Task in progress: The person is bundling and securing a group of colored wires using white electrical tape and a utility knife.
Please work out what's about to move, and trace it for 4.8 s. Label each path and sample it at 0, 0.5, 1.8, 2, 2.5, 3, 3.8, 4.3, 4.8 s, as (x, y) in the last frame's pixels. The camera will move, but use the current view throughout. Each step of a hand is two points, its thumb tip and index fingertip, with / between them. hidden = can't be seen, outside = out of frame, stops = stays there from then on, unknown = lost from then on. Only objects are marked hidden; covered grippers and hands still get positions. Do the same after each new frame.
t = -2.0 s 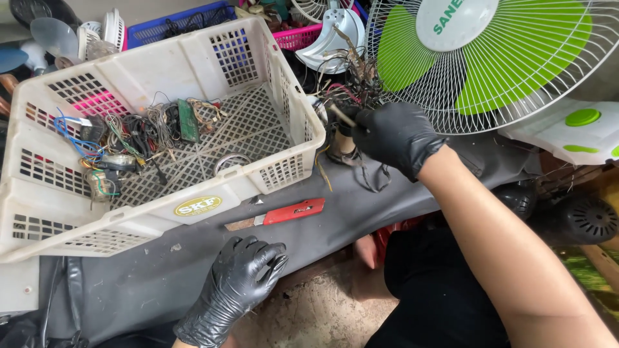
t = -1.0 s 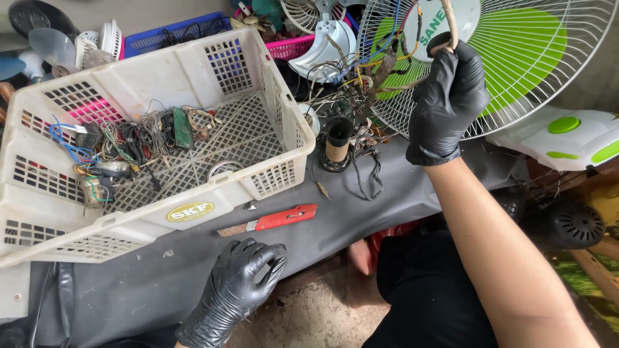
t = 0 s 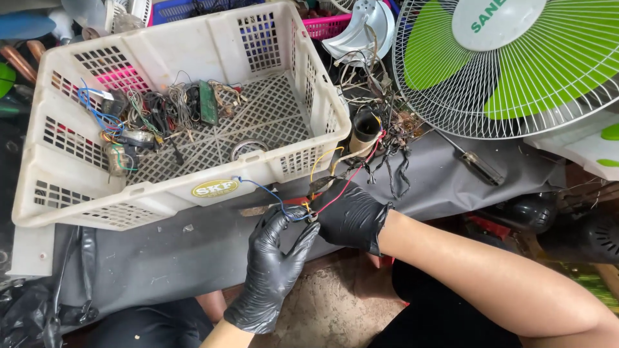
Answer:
red, blue and yellow wires in a cream sleeve: (314, 201) (311, 194) (304, 193) (303, 193) (290, 203) (267, 206) (216, 203) (166, 219) (244, 214)
left hand: (313, 224)/(307, 212) (292, 217)/(295, 208) (274, 207)/(278, 201) (270, 208)/(270, 204) (252, 209)/(260, 213) (221, 209)/(222, 210) (154, 198)/(160, 215) (93, 212)/(110, 235) (224, 217)/(224, 209)
right hand: (304, 209)/(297, 204) (337, 200)/(315, 173) (382, 130)/(386, 146) (376, 126)/(373, 120) (363, 142)/(362, 120) (370, 141)/(369, 128) (357, 136)/(370, 120) (392, 109)/(392, 104) (318, 187)/(314, 186)

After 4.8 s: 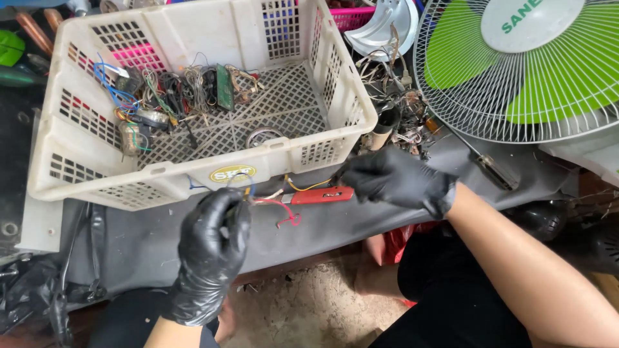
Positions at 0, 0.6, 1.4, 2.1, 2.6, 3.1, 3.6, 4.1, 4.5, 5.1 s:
red, blue and yellow wires in a cream sleeve: (263, 201) (271, 203) (272, 196) (246, 210) (233, 197) (234, 196) (235, 195) (226, 197) (229, 185) (238, 189)
left hand: (243, 203)/(244, 195) (253, 216)/(264, 196) (258, 211)/(270, 187) (246, 214)/(241, 212) (230, 204)/(222, 195) (228, 201)/(225, 192) (226, 206)/(218, 198) (230, 202)/(215, 193) (234, 199)/(224, 180) (236, 201)/(228, 190)
right hand: (339, 178)/(333, 177) (307, 183)/(298, 183) (447, 39)/(437, 23) (241, 219)/(238, 203) (254, 191)/(249, 186) (250, 194)/(248, 192) (249, 206)/(253, 197) (252, 186)/(235, 175) (251, 183)/(235, 170) (249, 179)/(238, 164)

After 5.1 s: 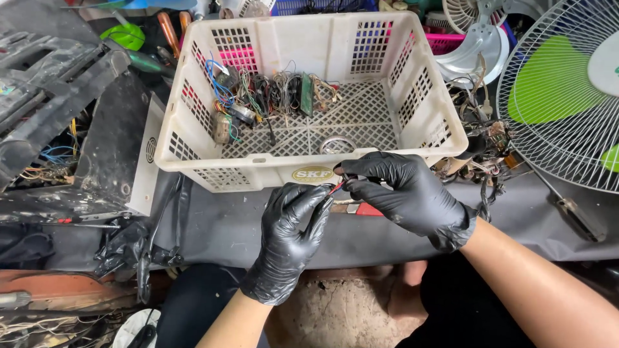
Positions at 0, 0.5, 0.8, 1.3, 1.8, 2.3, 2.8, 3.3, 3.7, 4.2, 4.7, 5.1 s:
red, blue and yellow wires in a cream sleeve: (335, 189) (337, 195) (340, 195) (336, 196) (340, 195) (340, 197) (336, 198) (331, 188) (326, 186) (316, 179) stops
left hand: (328, 200)/(328, 189) (331, 202)/(335, 192) (332, 205)/(336, 193) (338, 202)/(332, 185) (331, 202)/(330, 193) (329, 202)/(330, 194) (339, 207)/(328, 182) (320, 195)/(319, 186) (312, 191)/(312, 181) (289, 185)/(292, 177) (313, 194)/(317, 191) (310, 194)/(320, 196)
right hand: (348, 182)/(340, 167) (347, 196)/(340, 179) (343, 191)/(337, 173) (345, 186)/(343, 177) (338, 199)/(335, 185) (334, 198)/(333, 185) (340, 201)/(339, 187) (349, 197)/(343, 160) (361, 176)/(347, 164) (349, 182)/(334, 175) (349, 167)/(331, 167) (348, 171)/(335, 181)

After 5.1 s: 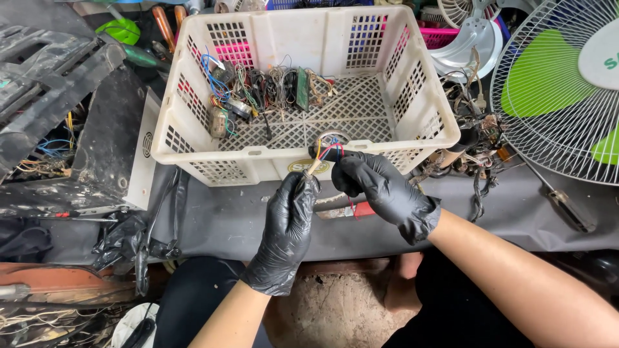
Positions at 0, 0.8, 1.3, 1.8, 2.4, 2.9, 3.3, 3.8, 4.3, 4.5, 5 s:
red, blue and yellow wires in a cream sleeve: (315, 166) (311, 171) (305, 172) (307, 174) (314, 162) (313, 165) (336, 176) (337, 174) (333, 181) (319, 179) (317, 181)
left hand: (307, 184)/(316, 186) (326, 183)/(328, 172) (321, 178)/(320, 175) (303, 178)/(312, 184) (283, 170)/(299, 185) (280, 176)/(289, 165) (308, 187)/(322, 178) (312, 189)/(328, 184) (330, 193)/(327, 181) (309, 186)/(311, 181) (298, 182)/(295, 195)
right hand: (344, 163)/(331, 172) (326, 197)/(312, 189) (320, 196)/(318, 198) (340, 205)/(330, 199) (361, 191)/(351, 187) (353, 193)/(343, 189) (362, 187)/(352, 184) (367, 181)/(357, 192) (344, 180)/(344, 197) (351, 179)/(348, 189) (366, 185)/(372, 170)

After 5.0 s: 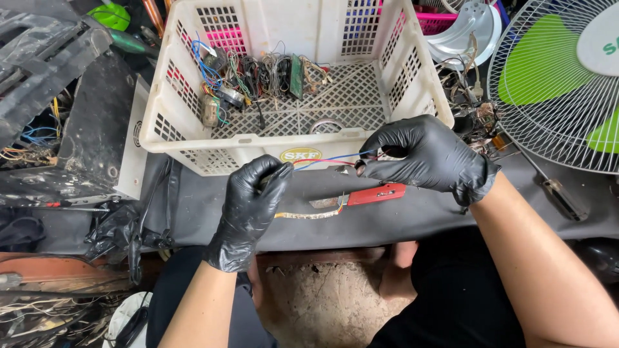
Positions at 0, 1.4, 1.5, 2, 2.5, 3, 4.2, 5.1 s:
red, blue and yellow wires in a cream sleeve: (309, 169) (312, 181) (311, 182) (308, 172) (323, 169) (325, 180) (310, 160) (322, 171)
left hand: (291, 171)/(287, 183) (301, 178)/(293, 189) (300, 178)/(294, 189) (286, 171)/(278, 177) (318, 178)/(311, 159) (317, 186)/(323, 173) (294, 169)/(296, 166) (310, 180)/(313, 175)
right hand: (358, 172)/(365, 158) (329, 186)/(323, 201) (336, 178)/(331, 193) (367, 160)/(370, 175) (355, 168)/(355, 174) (348, 166)/(335, 177) (363, 128)/(349, 115) (351, 131)/(351, 129)

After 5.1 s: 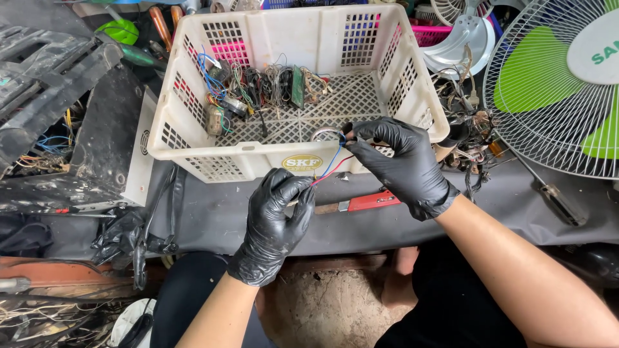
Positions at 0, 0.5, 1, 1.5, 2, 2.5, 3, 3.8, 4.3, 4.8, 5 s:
red, blue and yellow wires in a cream sleeve: (321, 177) (321, 176) (312, 183) (311, 178) (310, 194) (327, 202) (321, 200) (306, 193) (298, 198) (337, 165) (345, 159)
left hand: (310, 186)/(313, 181) (309, 187)/(312, 181) (301, 185)/(307, 177) (296, 180)/(300, 169) (305, 181)/(304, 168) (323, 188)/(315, 173) (319, 183)/(302, 164) (303, 176)/(296, 165) (303, 173)/(296, 164) (337, 205)/(321, 181) (352, 225)/(344, 217)
right hand: (348, 139)/(348, 137) (361, 125)/(354, 124) (325, 165)/(307, 157) (331, 174)/(333, 186) (327, 160)/(328, 174) (322, 187)/(323, 195) (315, 200)/(308, 201) (303, 199)/(315, 210) (294, 208)/(304, 215) (331, 138)/(334, 159) (345, 124)/(343, 142)

